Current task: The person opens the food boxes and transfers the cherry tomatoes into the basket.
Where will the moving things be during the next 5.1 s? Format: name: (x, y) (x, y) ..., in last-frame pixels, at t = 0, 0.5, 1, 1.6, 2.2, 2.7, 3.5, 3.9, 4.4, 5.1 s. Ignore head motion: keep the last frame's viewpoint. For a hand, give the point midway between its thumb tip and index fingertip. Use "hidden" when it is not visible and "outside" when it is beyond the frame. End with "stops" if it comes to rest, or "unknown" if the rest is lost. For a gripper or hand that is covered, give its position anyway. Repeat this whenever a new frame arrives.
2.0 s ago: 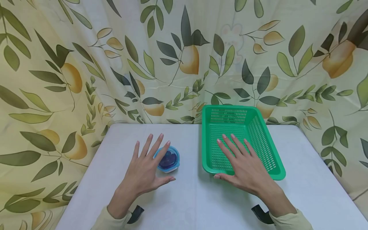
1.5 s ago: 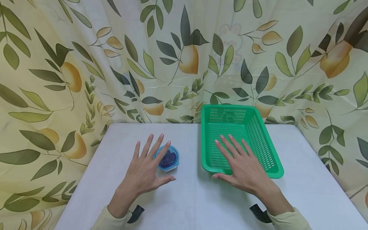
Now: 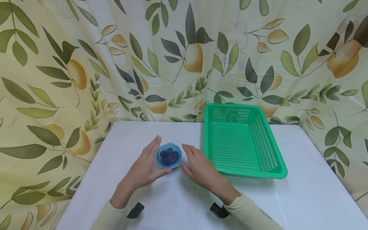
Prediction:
blue plastic lid: (169, 155) (169, 155) (169, 155) (167, 154) (166, 154) (166, 154) (165, 153) (165, 152) (161, 151) (162, 140)
left hand: (172, 155) (173, 156) (172, 153) (170, 155) (168, 155) (169, 155) (169, 153) (169, 153) (165, 151) (163, 140)
right hand: (188, 155) (185, 157) (183, 157) (181, 155) (178, 154) (176, 156) (174, 157) (174, 156) (172, 153) (176, 141)

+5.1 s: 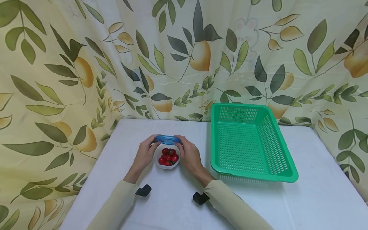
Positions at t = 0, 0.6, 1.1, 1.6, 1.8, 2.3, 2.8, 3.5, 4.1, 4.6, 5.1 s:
blue plastic lid: (167, 139) (170, 132) (172, 133) (173, 133) (173, 134) (173, 137) (174, 139) stops
left hand: (168, 140) (168, 131) (168, 128) (162, 125) (163, 126) unknown
right hand: (181, 141) (186, 133) (193, 128) (195, 128) (194, 129) (194, 132) (191, 133) (180, 139) (178, 147) (178, 152) (176, 153)

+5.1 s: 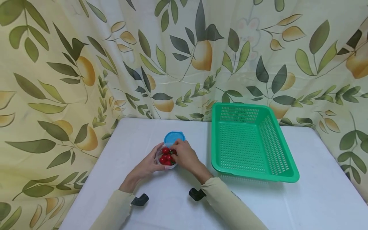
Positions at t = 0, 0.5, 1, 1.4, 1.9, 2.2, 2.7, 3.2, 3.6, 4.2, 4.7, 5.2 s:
red cherry tomato: hidden hidden hidden hidden (163, 153) (165, 154) (167, 152) (169, 151) (178, 144) (198, 134) (214, 125) (225, 122)
right hand: (177, 153) (179, 154) (173, 153) (171, 155) (170, 154) (172, 153) (173, 152) (176, 150) (184, 144) (203, 135) (219, 126) (231, 123)

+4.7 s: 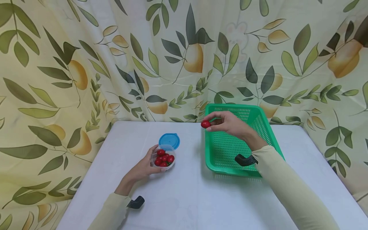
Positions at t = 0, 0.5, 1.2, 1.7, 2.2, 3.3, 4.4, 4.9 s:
red cherry tomato: (205, 124) (217, 122) (225, 124) (224, 131) stops
right hand: (211, 126) (223, 123) (231, 125) (225, 120) (208, 124) (181, 140) (166, 158) (165, 157)

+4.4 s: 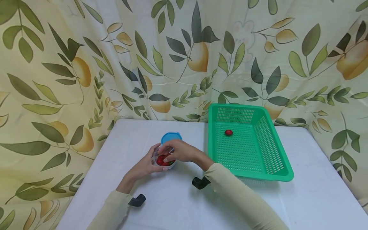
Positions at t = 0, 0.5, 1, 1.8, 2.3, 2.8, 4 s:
red cherry tomato: hidden hidden (160, 161) (160, 160) (159, 159) (160, 155) (161, 150)

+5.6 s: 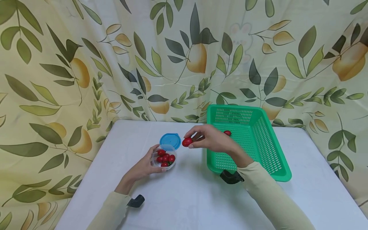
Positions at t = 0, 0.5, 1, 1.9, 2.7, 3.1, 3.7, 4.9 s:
red cherry tomato: (187, 142) (198, 137) (211, 131) (227, 129) (235, 132) (236, 134) (236, 149) (236, 149)
right hand: (193, 143) (205, 138) (216, 133) (233, 130) (241, 133) (243, 135) (242, 134) (210, 139)

